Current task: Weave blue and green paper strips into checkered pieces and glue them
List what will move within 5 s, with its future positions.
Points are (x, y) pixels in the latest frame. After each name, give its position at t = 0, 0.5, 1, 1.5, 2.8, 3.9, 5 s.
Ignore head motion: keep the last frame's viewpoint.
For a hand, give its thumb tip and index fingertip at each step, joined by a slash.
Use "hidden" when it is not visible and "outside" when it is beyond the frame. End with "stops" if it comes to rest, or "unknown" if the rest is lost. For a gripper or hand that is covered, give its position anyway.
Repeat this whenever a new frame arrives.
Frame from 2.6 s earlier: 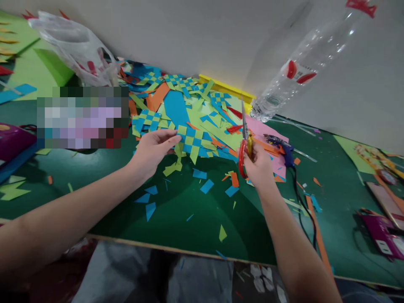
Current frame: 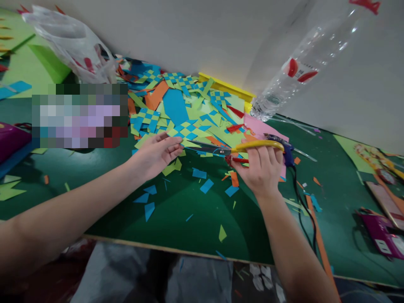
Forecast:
scissors with red and yellow handles: (230, 151) (229, 151) (230, 151) (229, 151) (224, 155) (238, 142) (231, 148)
blue and green woven paper piece: (191, 135) (191, 135) (190, 135) (190, 135) (194, 138) (199, 155) (210, 160)
left hand: (180, 139)/(168, 137) (180, 139)/(168, 136) (178, 139)/(167, 136) (179, 139)/(167, 137) (185, 144)/(175, 138) (189, 149)/(188, 145) (200, 156)/(198, 153)
right hand: (229, 161)/(239, 149) (230, 160)/(239, 147) (234, 157)/(238, 148) (235, 156)/(240, 148) (231, 160)/(236, 155) (237, 154)/(246, 147) (220, 160)/(224, 160)

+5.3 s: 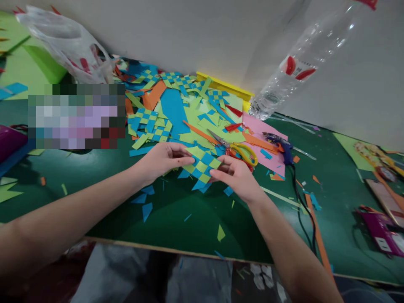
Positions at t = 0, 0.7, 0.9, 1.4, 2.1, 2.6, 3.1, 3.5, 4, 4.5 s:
scissors with red and yellow handles: (228, 147) (228, 147) (229, 145) (226, 146) (216, 154) (215, 154) (215, 155) (215, 155) (233, 142) (229, 146)
blue and green woven paper piece: (203, 166) (193, 167) (190, 164) (187, 152) (184, 146) (184, 146) (183, 146) (184, 146) (187, 151) (192, 149)
left hand: (197, 162)/(192, 161) (196, 165)/(191, 164) (193, 160)/(187, 161) (187, 149)/(182, 150) (183, 149)/(184, 150) (182, 149)/(184, 150) (186, 149)/(185, 150) (185, 149)/(182, 151) (185, 143)/(179, 144) (187, 147)/(183, 138)
right hand: (210, 172)/(212, 167) (233, 156)/(237, 149) (233, 155)/(239, 147) (225, 160)/(234, 145) (219, 169)/(226, 148) (218, 171)/(225, 149) (219, 171)/(223, 151) (219, 170)/(224, 151) (232, 156)/(245, 143) (232, 152)/(235, 144)

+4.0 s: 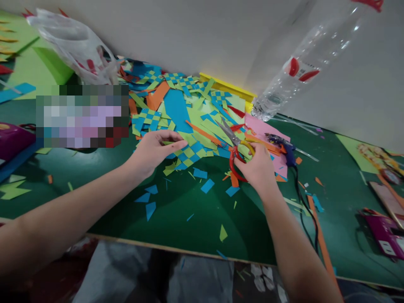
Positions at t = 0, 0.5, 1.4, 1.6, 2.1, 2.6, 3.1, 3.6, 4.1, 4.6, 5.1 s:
blue and green woven paper piece: (190, 151) (195, 150) (207, 158) (206, 157) (208, 156) (209, 163) (210, 170) (210, 170) (208, 172) stops
left hand: (188, 144)/(183, 144) (191, 147)/(186, 138) (199, 156)/(194, 159) (198, 156)/(193, 158) (190, 143)/(193, 145) (199, 159)/(197, 155) (200, 162)/(199, 159) (201, 161)/(199, 158) (200, 163)/(196, 164) (200, 162)/(196, 166) (201, 168)/(198, 168)
right hand: (235, 157)/(248, 144) (235, 153)/(238, 144) (225, 155)/(219, 167) (220, 159)/(218, 167) (222, 157)/(221, 167) (218, 162)/(219, 160) (216, 163)/(215, 168) (216, 163)/(217, 169) (214, 167)/(220, 172) (214, 166)/(222, 173) (212, 168)/(213, 170)

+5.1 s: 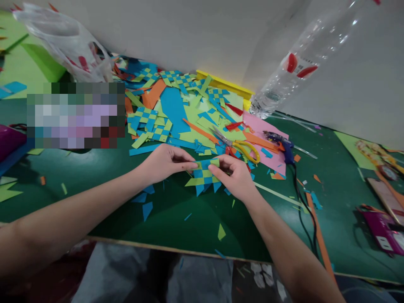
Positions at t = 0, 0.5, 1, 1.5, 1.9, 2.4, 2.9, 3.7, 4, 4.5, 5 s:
blue and green woven paper piece: (205, 174) (204, 179) (205, 181) (205, 180) (204, 178) (204, 179) (203, 176) (203, 178) (204, 180) (204, 162) (205, 163)
left hand: (198, 167)/(195, 167) (200, 171)/(197, 173) (199, 172)/(197, 174) (200, 172)/(199, 169) (200, 168)/(194, 166) (199, 167)/(196, 170) (198, 165)/(194, 168) (200, 165)/(195, 168) (201, 170)/(199, 167) (197, 158)/(193, 157) (196, 157)/(193, 156)

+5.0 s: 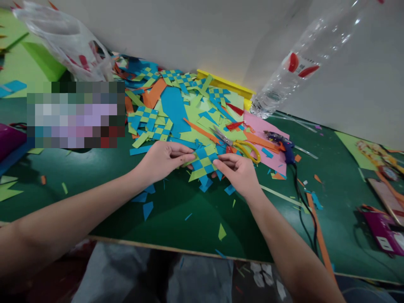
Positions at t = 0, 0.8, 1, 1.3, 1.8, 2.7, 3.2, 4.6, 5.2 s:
blue and green woven paper piece: (205, 162) (205, 165) (206, 169) (204, 170) (203, 175) (200, 175) (199, 176) (198, 188) (198, 181)
left hand: (196, 157)/(194, 156) (197, 157)/(192, 159) (199, 161)/(193, 163) (199, 160)/(194, 160) (200, 164)/(198, 162) (198, 161)/(198, 163) (200, 165)/(197, 165) (203, 176)/(200, 178) (202, 168)/(197, 170)
right hand: (212, 164)/(214, 163) (213, 164)/(215, 165) (217, 161)/(216, 151) (216, 162)/(213, 152) (213, 165)/(211, 156) (209, 171)/(211, 158) (208, 169)/(210, 173) (207, 173)/(205, 176) (204, 173)/(206, 178)

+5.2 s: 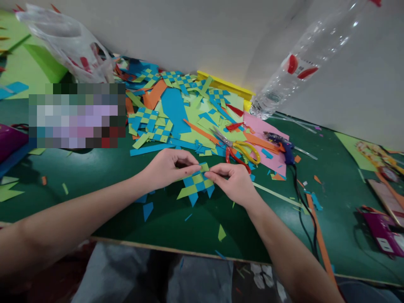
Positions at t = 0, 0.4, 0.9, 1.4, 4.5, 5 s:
right hand: (204, 174)/(206, 179) (202, 178)/(213, 185) (204, 176)/(213, 183) (206, 174)/(211, 180) (163, 212)/(167, 168) (164, 214)/(166, 170)

